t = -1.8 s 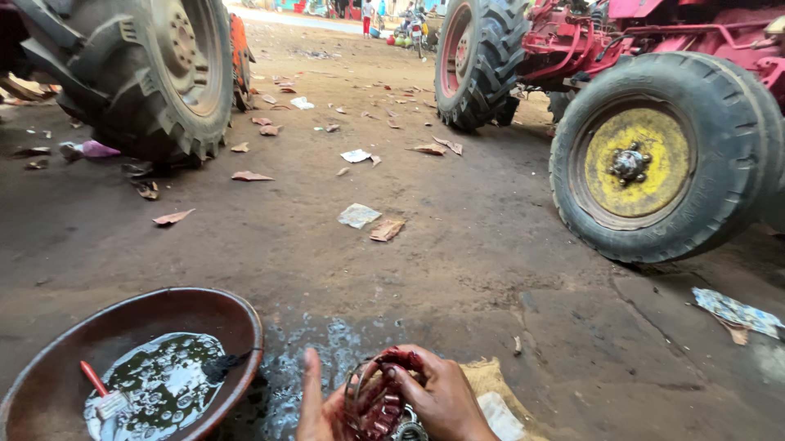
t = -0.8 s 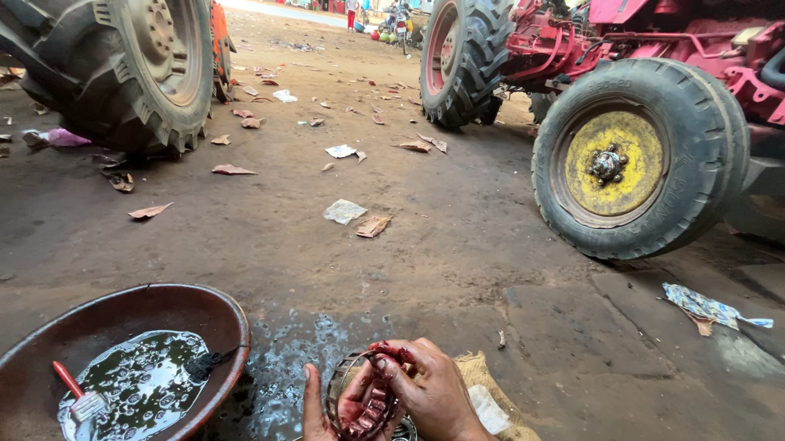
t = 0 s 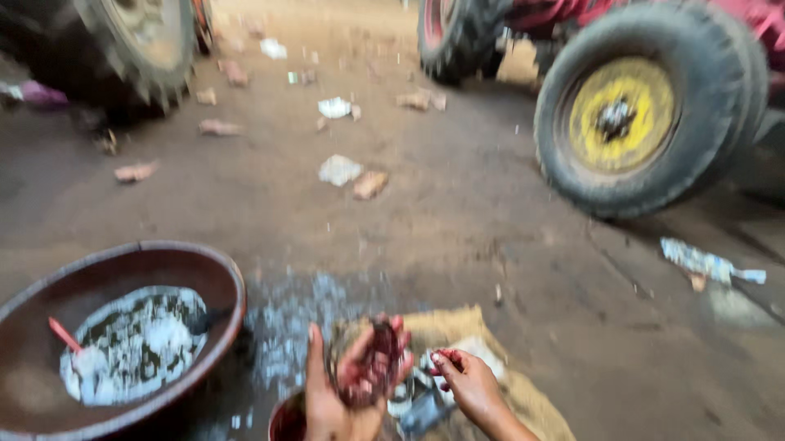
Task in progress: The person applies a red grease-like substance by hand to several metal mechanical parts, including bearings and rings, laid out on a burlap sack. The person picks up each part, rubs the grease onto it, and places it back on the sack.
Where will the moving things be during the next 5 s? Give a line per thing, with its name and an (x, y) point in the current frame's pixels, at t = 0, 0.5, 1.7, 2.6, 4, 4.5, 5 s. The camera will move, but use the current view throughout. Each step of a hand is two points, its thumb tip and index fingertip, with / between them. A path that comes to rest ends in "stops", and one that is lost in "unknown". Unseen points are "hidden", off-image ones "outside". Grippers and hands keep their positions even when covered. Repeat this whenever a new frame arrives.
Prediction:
greased roller bearing cage: (364, 361) (367, 367) (336, 407) (371, 357) stops
left hand: (309, 332)/(386, 320) (305, 337)/(392, 331) (269, 378)/(361, 357) (311, 343)/(383, 333) (320, 341)/(382, 338) (322, 339)/(383, 338) (328, 339)/(381, 335)
right hand: (436, 357)/(432, 361) outside (359, 440)/(359, 415) (393, 335)/(387, 315) (376, 342)/(377, 322) (376, 335)/(365, 310) (381, 342)/(365, 305)

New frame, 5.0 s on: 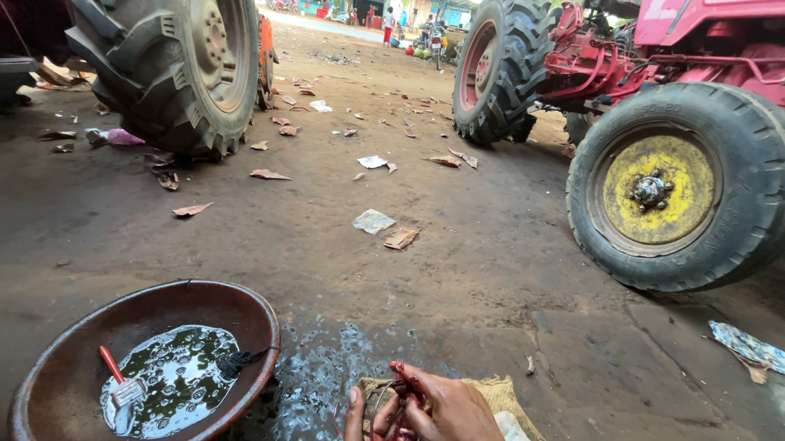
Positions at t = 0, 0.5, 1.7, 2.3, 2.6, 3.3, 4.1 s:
greased roller bearing cage: (395, 414) (395, 412) (397, 417) (383, 421) (386, 422) (354, 407) (363, 413)
left hand: (353, 392)/(405, 391) (346, 389)/(402, 396) (352, 394)/(402, 402) (336, 393)/(395, 390) (338, 386)/(398, 385) (305, 393)/(370, 380) (310, 396)/(378, 383)
right hand: (409, 401)/(395, 361) (422, 386)/(420, 363) (426, 389)/(422, 368) outside outside outside/(344, 425) outside

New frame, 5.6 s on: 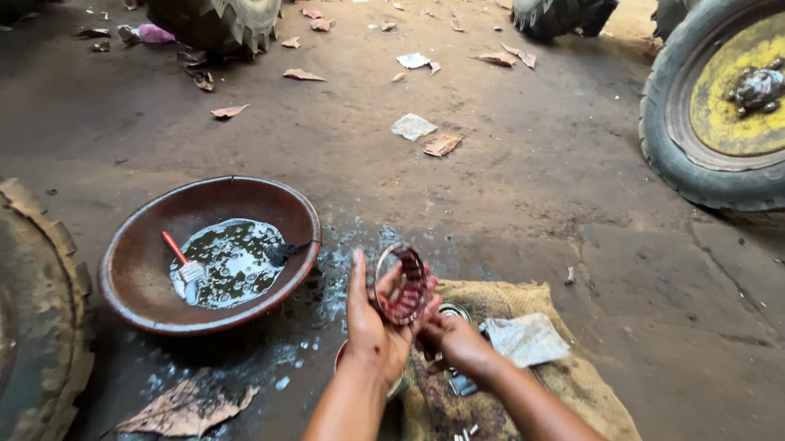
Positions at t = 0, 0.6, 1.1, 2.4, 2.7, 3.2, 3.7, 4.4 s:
greased roller bearing cage: (401, 284) (403, 274) (408, 287) (412, 285) (411, 285) (419, 290) (427, 296) (427, 302)
left hand: (352, 258)/(418, 265) (358, 243)/(416, 252) (369, 257)/(421, 268) (374, 254)/(423, 263) (374, 253)/(419, 265) (384, 257)/(430, 268) (393, 262)/(445, 271) (399, 269)/(441, 279)
right hand: (420, 326)/(416, 344) (459, 315)/(455, 315) (460, 301)/(446, 293) (457, 276)/(443, 261) (474, 267)/(452, 255) (442, 273)/(441, 262) (439, 272)/(445, 250) (440, 276)/(437, 248)

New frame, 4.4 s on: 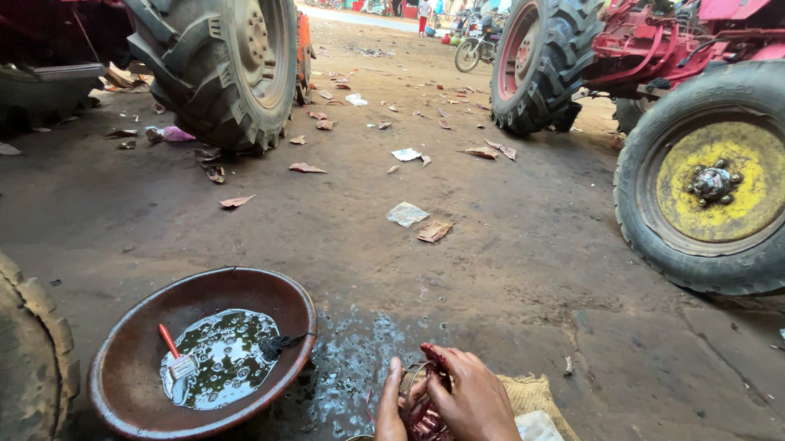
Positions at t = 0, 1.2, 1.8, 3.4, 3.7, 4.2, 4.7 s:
greased roller bearing cage: (421, 402) (413, 397) (416, 394) (452, 347) (449, 342) (443, 339) (438, 347)
left hand: (392, 363)/(435, 373) (376, 362)/(419, 367) (377, 361)/(429, 368) (417, 309)/(458, 319) (419, 308)/(461, 322) (414, 307)/(461, 323) (410, 315)/(451, 335)
right hand: (431, 374)/(428, 344) (413, 398)/(418, 378) (437, 380)/(429, 353) (461, 321)/(476, 319) (461, 329)/(467, 317) (454, 327)/(459, 313) (449, 336)/(452, 333)

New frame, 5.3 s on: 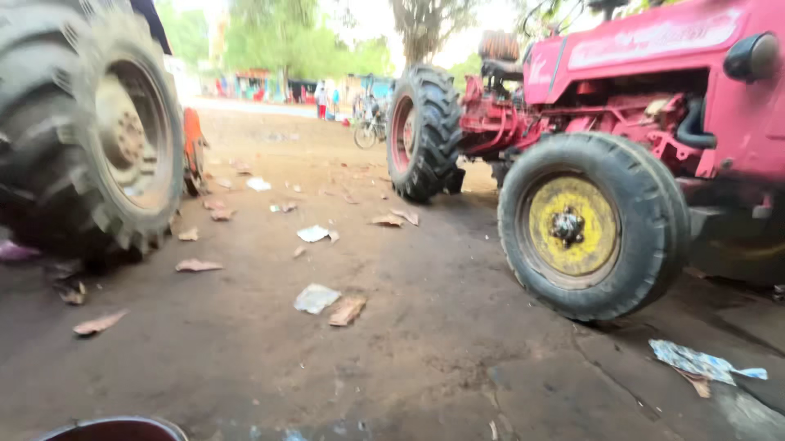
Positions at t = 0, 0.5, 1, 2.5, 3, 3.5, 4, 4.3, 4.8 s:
greased roller bearing cage: hidden hidden (308, 364) outside outside outside outside outside outside

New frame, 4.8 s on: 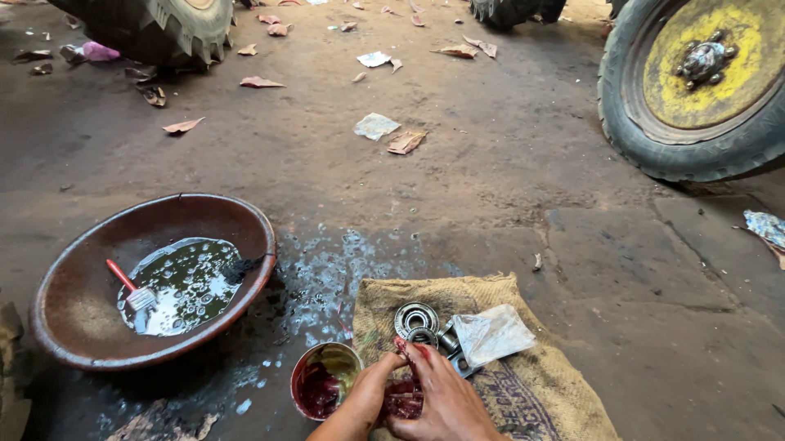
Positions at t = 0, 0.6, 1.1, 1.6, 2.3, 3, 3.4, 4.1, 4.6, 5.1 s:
greased roller bearing cage: (404, 390) (433, 386) outside outside outside outside outside outside stops
left hand: (394, 354)/(413, 357) (374, 369)/(403, 396) (418, 437)/outside (427, 417)/(431, 432) outside (442, 403)/(445, 416) (440, 376)/(454, 389) (468, 402)/(471, 402) (462, 440)/(462, 431) outside/(445, 437)
right hand: (394, 423)/(405, 338) (426, 423)/(428, 347) outside/(454, 412) outside/(476, 395) outside outside/(488, 436) (464, 432)/(462, 409) (481, 411)/(484, 398) (485, 440)/(487, 432) (505, 416)/(508, 420)

